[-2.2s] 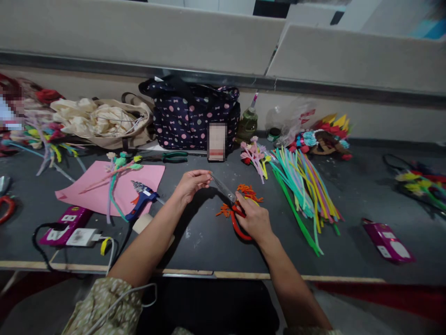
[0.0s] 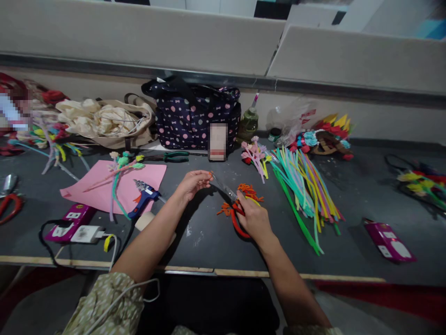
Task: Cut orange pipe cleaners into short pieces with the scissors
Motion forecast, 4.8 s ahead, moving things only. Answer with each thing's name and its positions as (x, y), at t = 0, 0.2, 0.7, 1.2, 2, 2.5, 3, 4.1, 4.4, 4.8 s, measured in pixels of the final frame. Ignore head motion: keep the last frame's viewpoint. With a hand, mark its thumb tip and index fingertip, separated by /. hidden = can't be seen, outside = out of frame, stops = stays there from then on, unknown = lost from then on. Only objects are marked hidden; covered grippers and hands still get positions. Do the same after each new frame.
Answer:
red and yellow handled scissors: (235, 199) (239, 197) (240, 198) (241, 197) (243, 195) (250, 194) (257, 192) (261, 191) stops
short orange pipe cleaner piece: (211, 174) (208, 173) (217, 173) (209, 174) (207, 174) (222, 188) (229, 202) hidden hidden hidden
left hand: (212, 177)/(211, 175) (210, 175)/(208, 174) (217, 179)/(216, 179) (208, 177)/(208, 176) (207, 175)/(207, 174) (223, 190)/(222, 189) (227, 203)/(231, 201) (239, 206)/(243, 205) (239, 205)/(240, 207) (239, 201)/(238, 203)
right hand: (240, 208)/(237, 192) (242, 208)/(242, 189) (243, 204)/(243, 189) (244, 204)/(244, 188) (246, 202)/(248, 186) (249, 200)/(255, 185) (254, 198)/(260, 183) stops

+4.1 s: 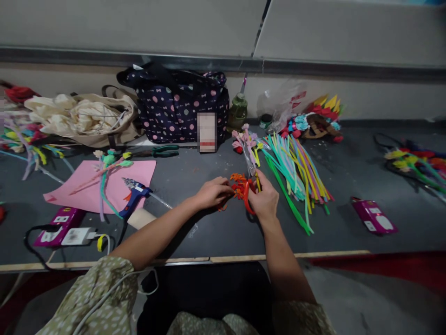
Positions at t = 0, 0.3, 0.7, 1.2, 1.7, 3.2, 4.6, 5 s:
red and yellow handled scissors: (252, 180) (253, 179) (252, 180) (251, 181) (250, 181) (245, 182) (231, 190) (231, 189)
short orange pipe cleaner piece: hidden hidden hidden hidden (230, 185) (215, 172) (202, 162) (201, 163)
left hand: (231, 196)/(235, 195) (231, 195)/(232, 197) (231, 191)/(230, 193) (230, 188)/(235, 185) (229, 187)/(232, 187) (218, 170)/(217, 172) (202, 163)/(203, 162) (203, 164)/(204, 163)
right hand: (249, 185)/(256, 170) (248, 185)/(255, 170) (247, 185)/(254, 170) (246, 186)/(252, 171) (245, 186)/(251, 171) (243, 189)/(247, 173) (234, 197)/(232, 180) (233, 196)/(232, 181)

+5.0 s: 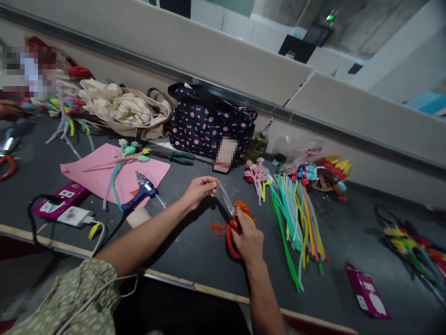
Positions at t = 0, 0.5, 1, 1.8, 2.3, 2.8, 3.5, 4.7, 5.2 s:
left hand: (218, 184)/(218, 183) (219, 185)/(217, 183) (218, 185)/(217, 184) (211, 187)/(211, 186) (215, 189)/(214, 185) (215, 189)/(214, 185) (216, 190)/(214, 185) (208, 189)/(215, 183) (214, 186)/(213, 181)

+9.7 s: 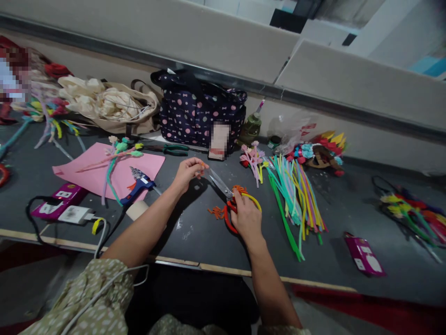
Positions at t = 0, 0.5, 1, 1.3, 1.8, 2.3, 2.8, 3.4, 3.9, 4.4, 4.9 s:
red and yellow handled scissors: (231, 196) (232, 197) (236, 194) (237, 193) (246, 189) (251, 192) (251, 193) (252, 193) (254, 193) (253, 194) (250, 194)
short orange pipe cleaner piece: (206, 167) (209, 172) (209, 179) (207, 175) (211, 174) (221, 197) hidden hidden hidden hidden hidden
left hand: (203, 168)/(203, 167) (206, 174)/(207, 172) (210, 182)/(207, 178) (205, 174)/(202, 172) (210, 178)/(209, 176) (221, 200)/(221, 202) (224, 199)/(225, 201) (224, 193)/(226, 193) (233, 197)/(233, 197) unknown
right hand: (234, 208)/(235, 190) (235, 206)/(236, 190) (237, 203)/(241, 189) (239, 201)/(244, 188) (243, 198)/(251, 186) (249, 198)/(257, 187) (249, 199)/(257, 188) (250, 198)/(258, 188) (250, 199)/(258, 187) (250, 199)/(258, 187) (246, 200)/(254, 187)

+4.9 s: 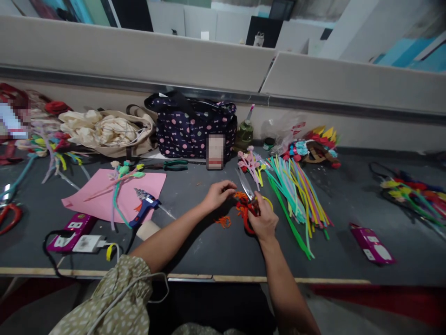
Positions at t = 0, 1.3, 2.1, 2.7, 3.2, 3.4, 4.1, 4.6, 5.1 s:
red and yellow handled scissors: (253, 200) (245, 201) stops
short orange pipe cleaner piece: (235, 191) (220, 177) stops
left hand: (235, 191)/(237, 190) (222, 178)/(219, 176) (221, 181)/(219, 178) (222, 182)/(220, 179) (222, 181)/(220, 178) (222, 180)/(219, 177) stops
right hand: (250, 207)/(256, 193) (245, 209)/(248, 194) (246, 208)/(250, 194) (245, 208)/(250, 194) stops

